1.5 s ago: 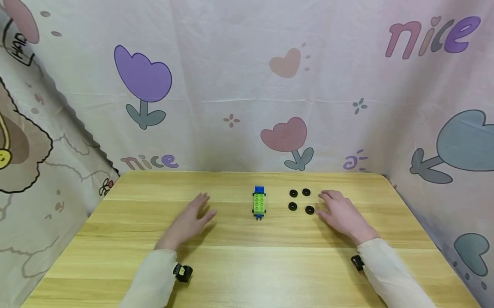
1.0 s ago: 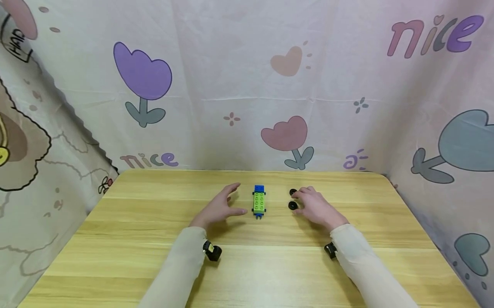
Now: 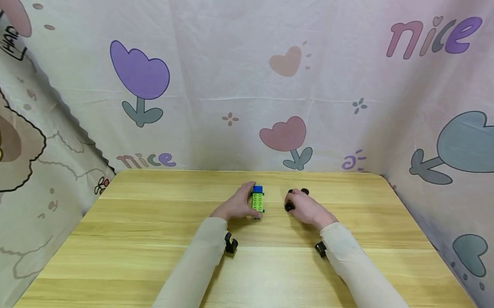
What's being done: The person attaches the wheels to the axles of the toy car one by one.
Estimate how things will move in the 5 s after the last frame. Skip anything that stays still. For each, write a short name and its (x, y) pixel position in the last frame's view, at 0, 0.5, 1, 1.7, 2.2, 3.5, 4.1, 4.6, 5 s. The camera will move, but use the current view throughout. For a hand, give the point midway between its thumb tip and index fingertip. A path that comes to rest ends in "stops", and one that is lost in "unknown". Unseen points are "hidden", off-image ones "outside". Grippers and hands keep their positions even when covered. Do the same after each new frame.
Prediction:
black toy wheel: (289, 206) (286, 205) (282, 204) (278, 205) (274, 208) (270, 209) stops
right hand: (284, 209) (282, 207) (276, 206) (271, 208) (268, 212) stops

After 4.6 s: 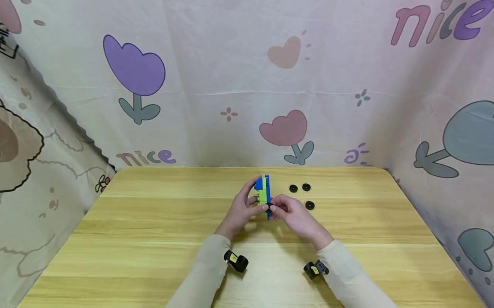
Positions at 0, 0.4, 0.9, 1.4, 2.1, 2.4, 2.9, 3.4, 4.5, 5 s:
green and blue toy car: (264, 195) (262, 196) (261, 197) (260, 199) (262, 200) (262, 201) (263, 201) (264, 203) (266, 206) (267, 207)
black toy wheel: (269, 207) (267, 209) (266, 210) (264, 211) (266, 212) (266, 213) (268, 213) (268, 215) (270, 218) (271, 219)
black toy wheel: (310, 205) (310, 205) (310, 205) (310, 205) (310, 205) (308, 203) (303, 198) (290, 193) (273, 192) (272, 193)
right hand: (265, 209) (267, 207) (296, 201) (307, 203) (305, 206) (303, 204) (298, 199) (284, 195) (267, 194) (266, 196)

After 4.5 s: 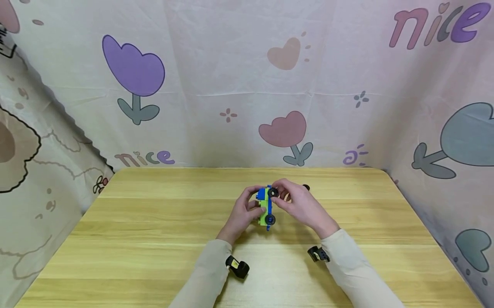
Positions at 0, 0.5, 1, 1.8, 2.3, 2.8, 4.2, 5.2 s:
green and blue toy car: (266, 207) (266, 208) (266, 210) (265, 209) (265, 210) (263, 205) (263, 197) (265, 199)
black toy wheel: (270, 219) (270, 220) (270, 222) (268, 223) (269, 223) (267, 219) (273, 202) (276, 197)
black toy wheel: (273, 192) (272, 193) (270, 195) (269, 196) (269, 196) (268, 193) (261, 182) (258, 184)
left hand: (259, 198) (261, 199) (261, 194) (260, 194) (261, 195) (257, 192) (249, 188) (251, 198)

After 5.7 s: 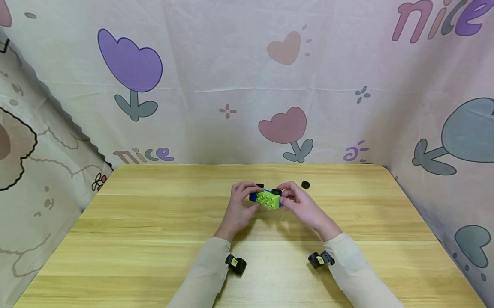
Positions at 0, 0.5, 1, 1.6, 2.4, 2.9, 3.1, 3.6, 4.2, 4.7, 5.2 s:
black toy wheel: (260, 186) (251, 198) (273, 211) (272, 214) stops
black toy wheel: (293, 185) (293, 185) (293, 185) (293, 185) (293, 185) (293, 186) (294, 187) (295, 185) (290, 190) (288, 193) (285, 196)
right hand: (275, 195) (278, 188) (272, 193) (274, 193) (291, 185) (288, 187) (289, 188) (291, 187) (285, 192) (282, 196) (279, 197)

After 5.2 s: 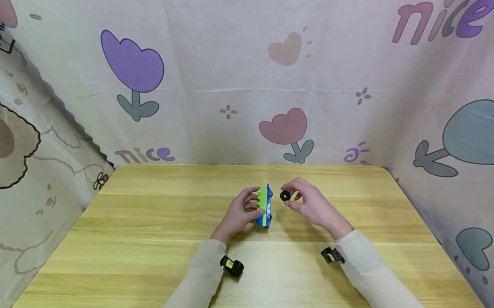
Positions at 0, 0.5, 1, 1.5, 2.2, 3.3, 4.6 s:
black toy wheel: (285, 196) (277, 197) (274, 197) (272, 198) (270, 200) (269, 198) (269, 194)
right hand: (279, 197) (272, 200) (267, 200) (266, 201) (264, 203) (266, 200) (267, 194)

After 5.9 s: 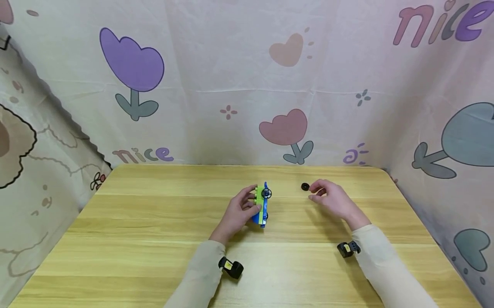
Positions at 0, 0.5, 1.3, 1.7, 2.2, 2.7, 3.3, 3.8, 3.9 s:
black toy wheel: (305, 187) (305, 187) (305, 186) (305, 188) (304, 188) (302, 192) (297, 196) (294, 202) (293, 202)
right hand: (307, 194) (308, 187) (302, 187) (303, 190) (301, 190) (298, 194) (293, 200) (289, 206) (288, 206)

